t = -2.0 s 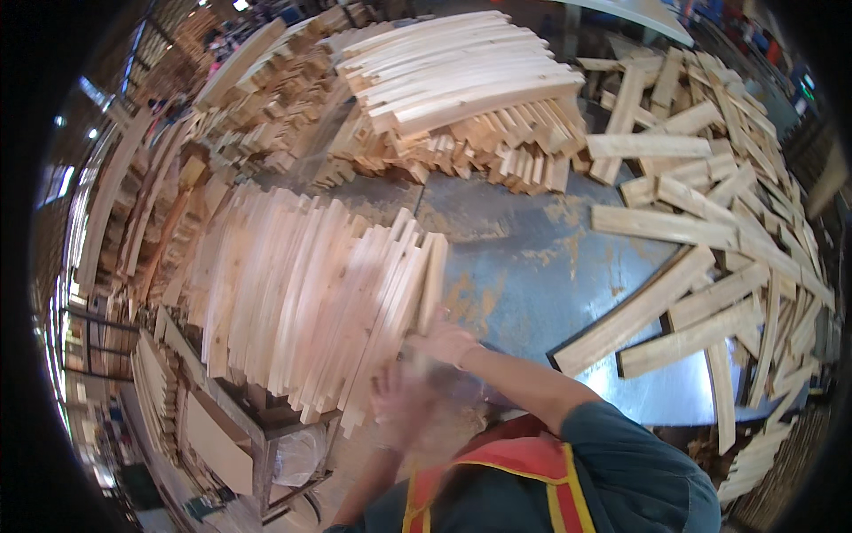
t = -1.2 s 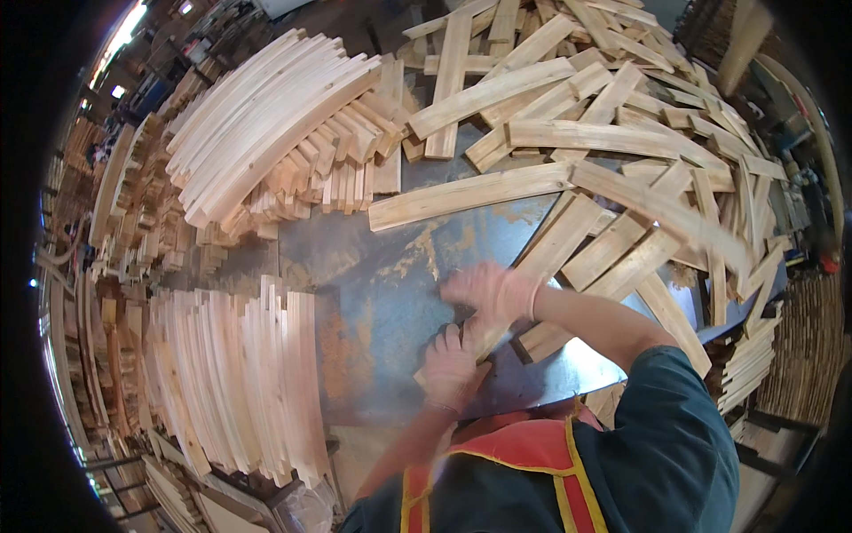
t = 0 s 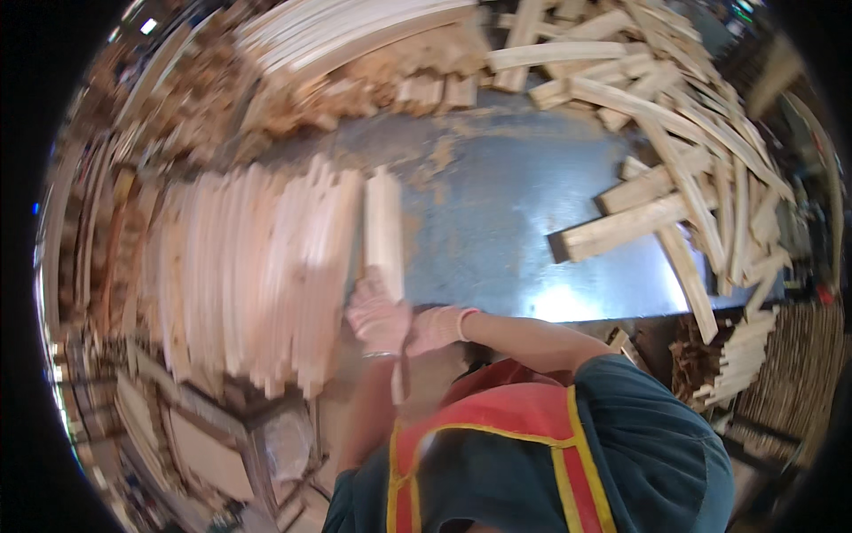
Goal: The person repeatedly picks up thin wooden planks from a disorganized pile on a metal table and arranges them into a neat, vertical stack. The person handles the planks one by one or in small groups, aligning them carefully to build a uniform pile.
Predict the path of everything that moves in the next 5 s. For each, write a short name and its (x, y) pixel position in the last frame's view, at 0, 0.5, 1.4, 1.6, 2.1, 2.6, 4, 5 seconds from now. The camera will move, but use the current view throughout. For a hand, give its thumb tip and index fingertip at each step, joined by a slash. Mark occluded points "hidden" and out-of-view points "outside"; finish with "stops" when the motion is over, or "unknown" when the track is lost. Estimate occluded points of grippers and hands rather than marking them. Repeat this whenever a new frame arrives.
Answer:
pale wooden plank: (374, 253) (360, 264) hidden hidden hidden hidden hidden hidden
pale curved wooden plank: (391, 260) (368, 272) (368, 272) hidden hidden hidden hidden hidden
pale wooden plank: (628, 227) (628, 227) (409, 269) (372, 268) (368, 266) (368, 266) hidden hidden
pale curved wooden plank: (683, 187) (678, 184) (439, 268) (390, 259) (381, 268) (381, 268) hidden hidden
tan wooden plank: (652, 183) (652, 183) (652, 183) (652, 183) (554, 234) (465, 216) hidden (377, 266)
long pale wooden plank: (632, 107) (632, 107) (632, 107) (632, 107) (554, 116) (525, 121) hidden (394, 261)
bunch of wooden planks: hidden hidden hidden hidden (689, 240) (689, 240) (688, 257) (498, 246)
left hand: (406, 299)/(372, 267) (508, 287)/(496, 237) (417, 385)/(404, 350) (392, 347)/(376, 313) (492, 315)/(483, 270) (442, 325)/(422, 308) (679, 202)/(668, 178) (486, 318)/(488, 290)
right hand: (413, 348)/(405, 329) (677, 217)/(698, 197) (441, 291)/(449, 292) (383, 308)/(390, 293) (564, 171)/(572, 139) (560, 160)/(551, 146) (679, 273)/(672, 274) (522, 302)/(515, 283)

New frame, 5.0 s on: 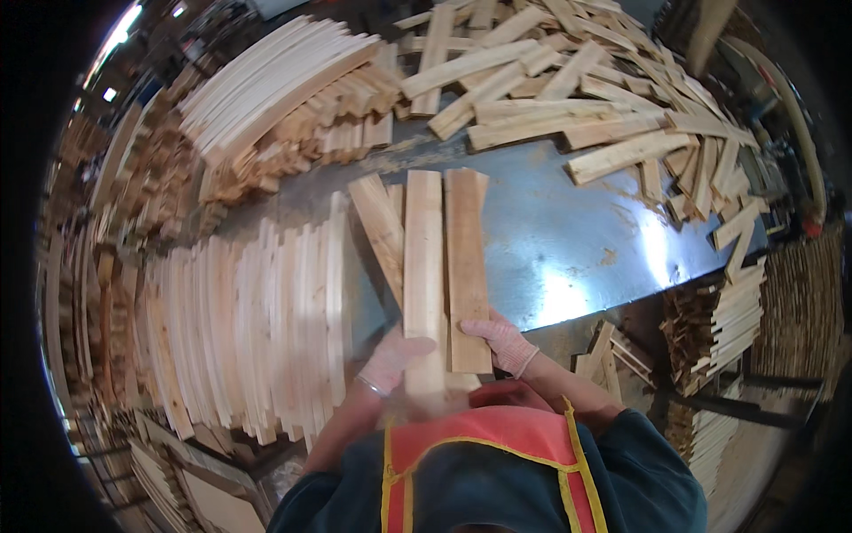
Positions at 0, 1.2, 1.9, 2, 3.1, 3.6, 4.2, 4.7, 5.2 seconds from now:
bunch of wooden planks: (433, 273) (363, 280) (393, 309) (393, 308) (345, 299) hidden hidden hidden hidden
pair of yellowish wooden planks: (626, 156) (531, 120) (474, 267) (472, 276) (388, 298) hidden hidden hidden hidden
knotted tan wooden plank: hidden hidden hidden hidden (584, 128) (584, 128) (579, 143) (426, 242) (389, 289)
yellowish curved wooden plank: hidden hidden hidden hidden (620, 209) (620, 209) (597, 185) (486, 246) (404, 290)
left hand: (432, 345)/(434, 317) (386, 329)/(350, 307) (428, 344)/(405, 317) (432, 358)/(399, 325) (381, 403)/(354, 368) (474, 205)/(456, 180) (565, 204)/(538, 192) (451, 338)/(433, 332) (422, 363)/(388, 339)
right hand: (463, 323)/(458, 305) (556, 144)/(545, 112) (482, 232)/(486, 240) (479, 237)/(483, 243) (390, 315)/(412, 282) (534, 222)/(532, 213) (591, 173)/(601, 164) (477, 241)/(481, 219) (503, 205)/(516, 181)

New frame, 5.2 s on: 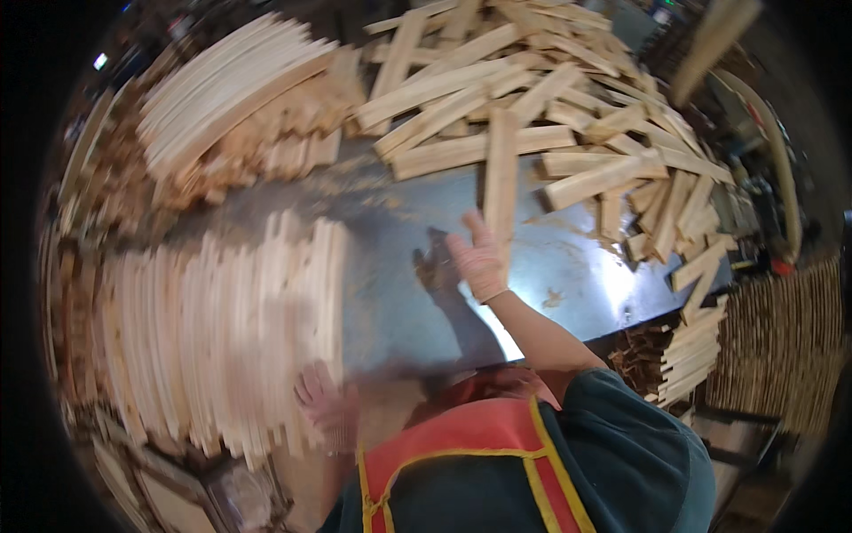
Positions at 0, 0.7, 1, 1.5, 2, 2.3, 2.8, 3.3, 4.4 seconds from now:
tan wooden plank: (501, 184) (513, 178) (463, 259) (336, 323) (336, 320) (336, 320) (336, 320) hidden hidden
pale curved wooden plank: (606, 177) (568, 228) (475, 281) (353, 318) (352, 322) (352, 322) (352, 322) hidden hidden
broad yellowish wooden plank: (592, 163) (592, 163) (592, 163) (592, 163) (555, 179) (527, 239) (388, 301) (366, 325) (370, 336)
pale wooden plank: hidden (660, 159) (660, 159) (660, 159) (660, 159) (660, 159) (660, 159) (660, 159) (506, 259)
pale wooden plank: hidden hidden hidden hidden hidden hidden (687, 176) (687, 176) (640, 227)
left hand: (353, 389)/(320, 364) (475, 290)/(448, 251) (449, 374)/(426, 340) (357, 398)/(324, 375) (447, 343)/(426, 301) (479, 312)/(451, 276) (404, 384)/(373, 369) (402, 372)/(372, 338) (480, 329)/(469, 309)
right hand: (449, 238)/(467, 213) (566, 216)/(566, 210) (465, 265)/(464, 251) (387, 296)/(388, 279) (569, 175)/(566, 174) (521, 248)/(504, 240) (389, 325)/(391, 301) (554, 212)/(550, 228) (565, 264)/(580, 249)

